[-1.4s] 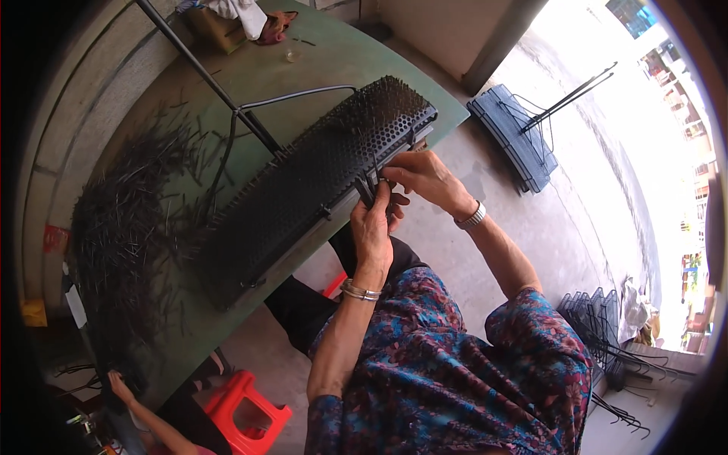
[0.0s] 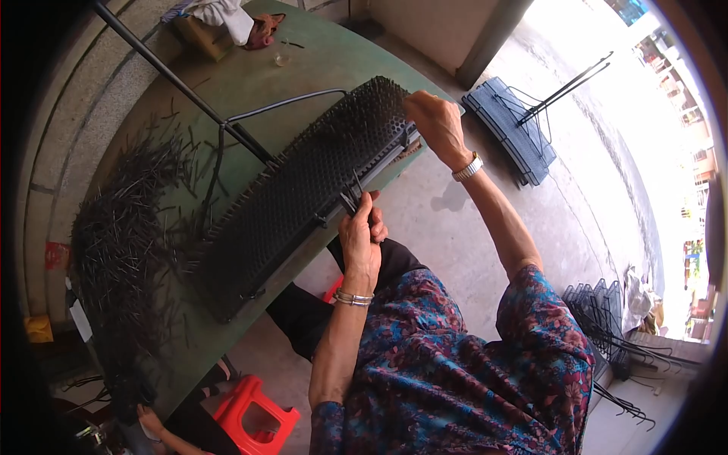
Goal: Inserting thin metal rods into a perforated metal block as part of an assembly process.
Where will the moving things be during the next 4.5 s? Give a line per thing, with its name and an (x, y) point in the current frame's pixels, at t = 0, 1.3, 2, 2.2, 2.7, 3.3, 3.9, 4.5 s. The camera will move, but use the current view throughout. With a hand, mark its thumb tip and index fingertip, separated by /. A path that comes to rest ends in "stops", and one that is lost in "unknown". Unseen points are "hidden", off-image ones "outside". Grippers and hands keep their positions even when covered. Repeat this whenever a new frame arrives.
bunch of thin dark metal rods: (353, 198) (362, 200) (369, 197) (345, 201) (353, 196) (367, 199) (351, 199) (364, 196)
left hand: (365, 192)/(378, 193) (379, 192)/(391, 193) (383, 190)/(396, 199) (355, 188)/(368, 197) (362, 190)/(376, 196) (382, 192)/(397, 197) (360, 196)/(376, 197) (375, 193)/(389, 194)
right hand: (410, 104)/(409, 102) (401, 103)/(401, 96) (391, 171)/(391, 176) (419, 124)/(420, 123) (406, 108)/(406, 102) (393, 181)/(391, 181) (416, 98)/(419, 94) (398, 107)/(398, 102)

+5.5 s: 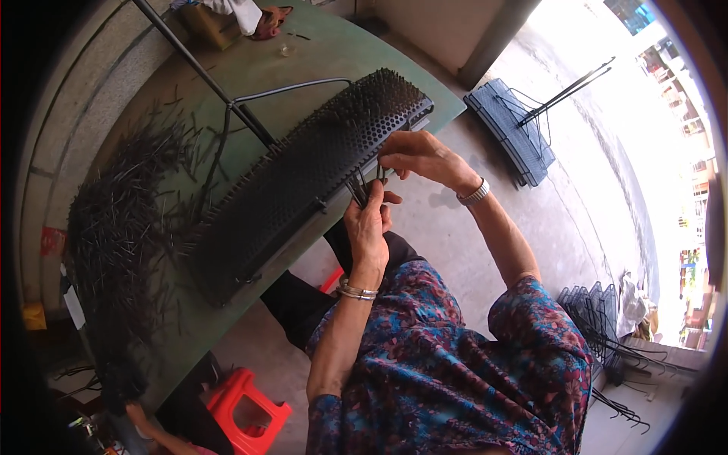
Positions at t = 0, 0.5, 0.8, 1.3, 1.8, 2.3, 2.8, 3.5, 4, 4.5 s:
bunch of thin dark metal rods: (358, 189) (346, 181) (347, 181) (354, 186) (356, 186) (358, 188) (362, 184) (344, 182) (344, 185) (362, 186)
left hand: (376, 181)/(386, 184) (357, 173)/(376, 176) (355, 175)/(371, 180) (363, 177)/(379, 185) (367, 179)/(382, 186) (367, 181)/(383, 186) (375, 177)/(392, 180) (357, 174)/(373, 177) (355, 181)/(371, 186) (374, 182)/(392, 185)
right hand: (386, 161)/(384, 160) (416, 99)/(416, 99) (413, 93)/(416, 94) (414, 88)/(416, 87) (410, 88)/(414, 89) (401, 96)/(403, 97) (389, 104)/(389, 96) (422, 96)/(426, 94) (412, 92)/(418, 91) (398, 104)/(399, 99)

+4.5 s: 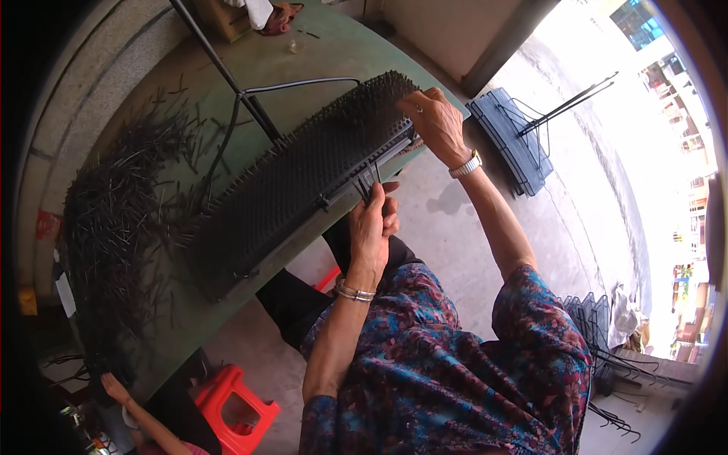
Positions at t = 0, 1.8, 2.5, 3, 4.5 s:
bunch of thin dark metal rods: (366, 185) (368, 181) (374, 180) (384, 183) (378, 183)
right hand: (406, 106)/(406, 102) (397, 94)/(399, 95) (390, 112)/(390, 107) (391, 166)/(388, 170) (416, 97)/(415, 96)

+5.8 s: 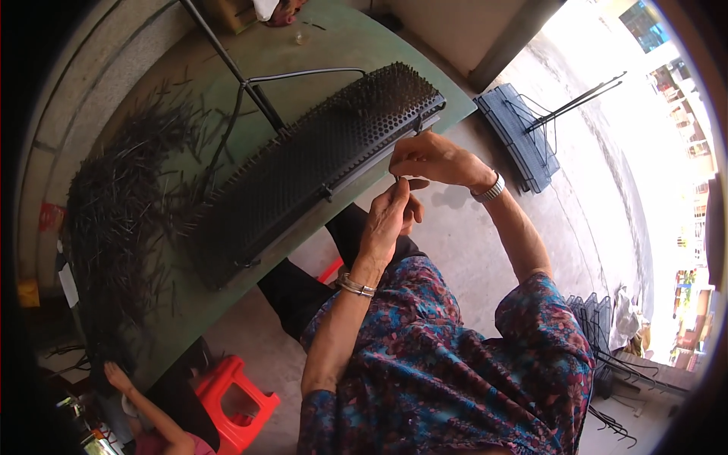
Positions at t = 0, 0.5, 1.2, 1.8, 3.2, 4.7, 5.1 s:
bunch of thin dark metal rods: hidden hidden hidden hidden (126, 162) (167, 146) (180, 190)
left hand: (402, 177)/(424, 184) (384, 184)/(408, 193) (356, 211)/(380, 211) (366, 214)/(386, 215) (197, 293)/(221, 286) (216, 280)/(228, 286) (180, 257)/(177, 256)
right hand: (398, 169)/(400, 169) (410, 89)/(411, 87) (388, 91)/(391, 91) (387, 94)/(388, 91) (199, 214)/(201, 204) (175, 155)/(168, 135) (196, 186)/(183, 176)

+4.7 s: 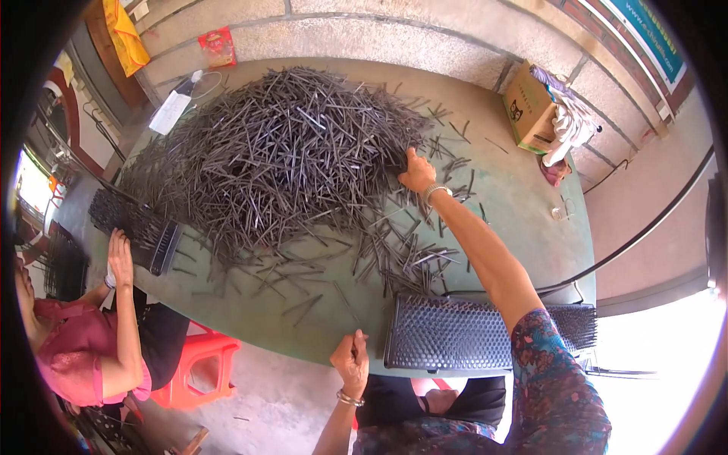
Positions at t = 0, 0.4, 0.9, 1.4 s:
bunch of thin dark metal rods: (398, 159) (384, 215) (380, 211) (384, 206)
left hand: (360, 332)/(362, 344) (407, 327)/(399, 319) outside/(588, 441) outside
right hand: (401, 178)/(410, 155) (402, 231)/(399, 209) stops

